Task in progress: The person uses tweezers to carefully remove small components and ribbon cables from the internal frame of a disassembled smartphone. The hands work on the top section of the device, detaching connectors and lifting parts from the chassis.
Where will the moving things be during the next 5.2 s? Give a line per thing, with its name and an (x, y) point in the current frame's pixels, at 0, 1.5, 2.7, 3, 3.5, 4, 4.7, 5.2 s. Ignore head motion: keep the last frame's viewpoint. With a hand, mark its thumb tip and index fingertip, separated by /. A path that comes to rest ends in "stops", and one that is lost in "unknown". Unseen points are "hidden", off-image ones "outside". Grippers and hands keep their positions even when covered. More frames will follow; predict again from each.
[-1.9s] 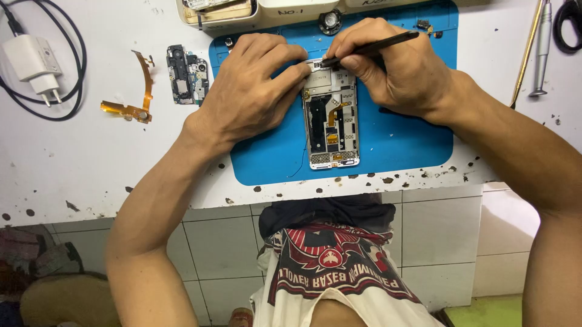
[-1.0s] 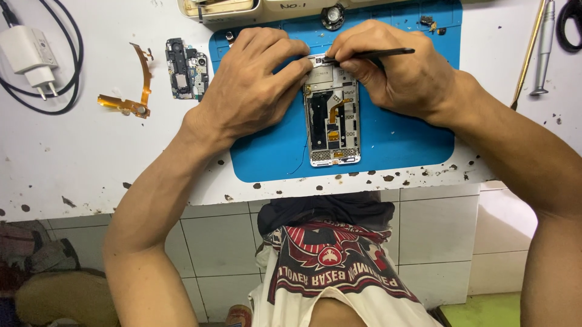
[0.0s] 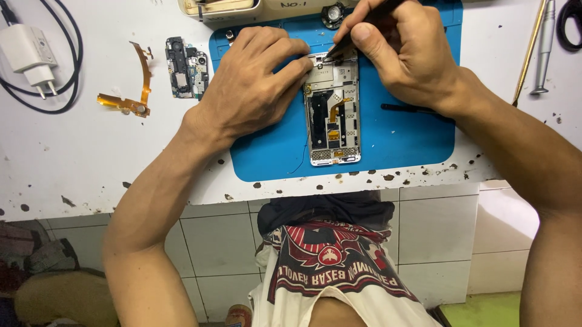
black tweezers: (362, 26) (380, 29) (385, 22) (387, 20) (382, 17) (383, 21) (388, 19) (390, 21)
left hand: (310, 67)/(306, 62) (313, 71)/(310, 63) (322, 69)/(316, 61) (325, 56)/(319, 55) (337, 57)/(332, 51) (326, 58)/(332, 53) (325, 69)/(337, 46) (329, 65)/(337, 47)
right hand: (353, 27)/(347, 25) (371, 29)/(366, 32) (358, 34)/(357, 24) (360, 32)/(358, 21) (363, 25)/(361, 18) (383, 13)/(372, 17) (365, 29)/(360, 26) (368, 28)/(363, 27)

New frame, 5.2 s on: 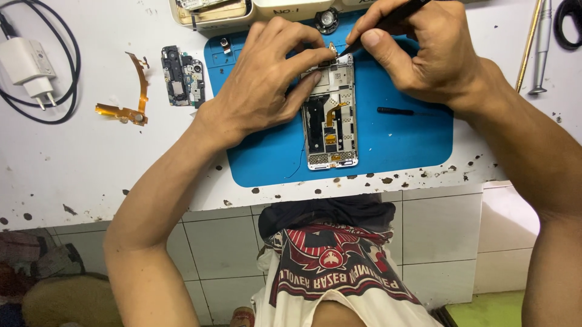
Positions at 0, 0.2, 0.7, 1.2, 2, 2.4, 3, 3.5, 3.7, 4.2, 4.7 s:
black tweezers: (384, 25) (381, 27) (382, 26) (386, 30) (390, 37) (393, 49) (386, 69) (367, 30) (368, 30) (383, 74) (389, 68)
right hand: (363, 32)/(358, 32) (360, 34)/(354, 31) (362, 31)/(356, 33) (360, 40)/(353, 40) (358, 51)/(356, 38) (361, 65)/(358, 49) (360, 79)/(352, 68) (367, 23)/(358, 25) (368, 23)/(357, 28) (358, 80)/(352, 72) (357, 76)/(356, 68)

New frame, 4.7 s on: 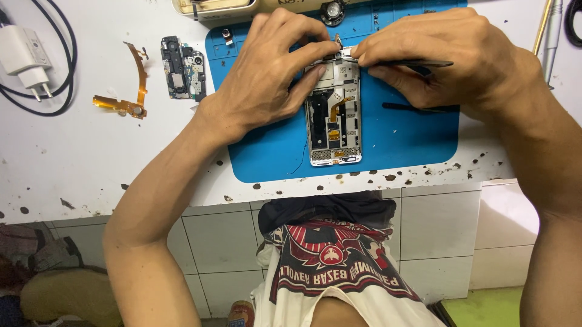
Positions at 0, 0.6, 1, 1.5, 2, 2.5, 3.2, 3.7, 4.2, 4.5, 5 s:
black tweezers: (397, 62) (395, 60) (387, 75) (388, 73) (388, 65) (388, 62) (392, 62) (387, 64) (385, 66) (393, 55) (391, 56)
right hand: (364, 70)/(363, 62) (363, 70)/(361, 60) (384, 63)/(360, 70) (366, 77)/(356, 66) (362, 76)/(356, 64) (362, 72)/(356, 62) (362, 70)/(358, 61) (360, 72)/(354, 61) (360, 72)/(355, 61) (361, 62)/(361, 52) (363, 64)/(359, 54)

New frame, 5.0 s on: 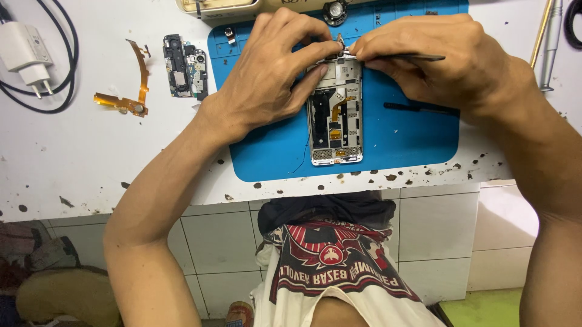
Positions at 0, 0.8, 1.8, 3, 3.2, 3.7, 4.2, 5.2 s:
black tweezers: (393, 56) (395, 71) (389, 73) (397, 47) (400, 38) (407, 28) (399, 45) (400, 42)
left hand: (331, 64)/(339, 45) (331, 63)/(337, 45) (330, 64)/(336, 46) (334, 89)/(337, 41) stops
right hand: (365, 64)/(361, 54) (375, 75)/(364, 69) (367, 79)/(358, 67) (367, 58)/(364, 45) (369, 51)/(366, 34) (374, 42)/(369, 28) (367, 57)/(364, 40) (366, 52)/(365, 39)

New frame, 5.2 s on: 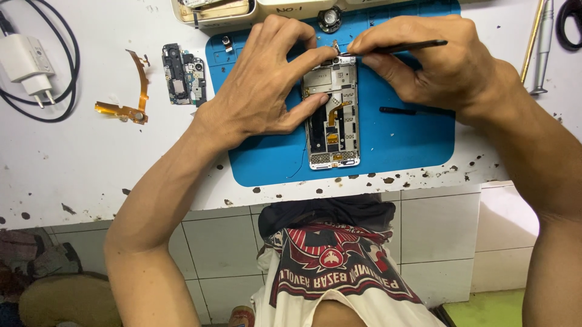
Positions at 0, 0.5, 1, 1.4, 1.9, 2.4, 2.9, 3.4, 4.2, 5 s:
black tweezers: (394, 48) (400, 50) (395, 44) (375, 22) (368, 27) (384, 27) (382, 39) (385, 31) (385, 32) (377, 32)
left hand: (329, 95)/(330, 49) (329, 94)/(331, 49) (329, 94)/(330, 50) (329, 94)/(331, 49) (326, 92)/(323, 42) (311, 93)/(304, 54) (311, 91)/(299, 67) stops
right hand: (361, 58)/(359, 45) (369, 63)/(364, 47) (364, 57)/(361, 47) (389, 7)/(372, 11) (386, 12)/(365, 7) (361, 43)/(354, 32) (354, 58)/(348, 51) (361, 48)/(351, 39) (356, 48)/(348, 39) (355, 44)/(346, 34)

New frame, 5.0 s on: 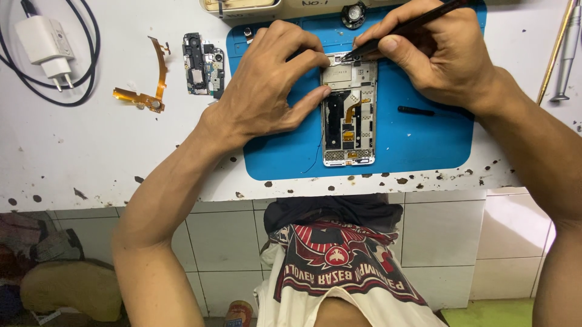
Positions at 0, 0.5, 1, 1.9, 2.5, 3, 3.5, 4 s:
black tweezers: (404, 30) (399, 29) (400, 29) (404, 41) (409, 38) (407, 40) stops
right hand: (380, 41)/(372, 31) (380, 37)/(370, 32) (381, 39)/(371, 31) (373, 55)/(371, 37) (379, 53)/(375, 35) (375, 56)/(371, 39) (375, 61)/(371, 44) (374, 56)/(369, 42)

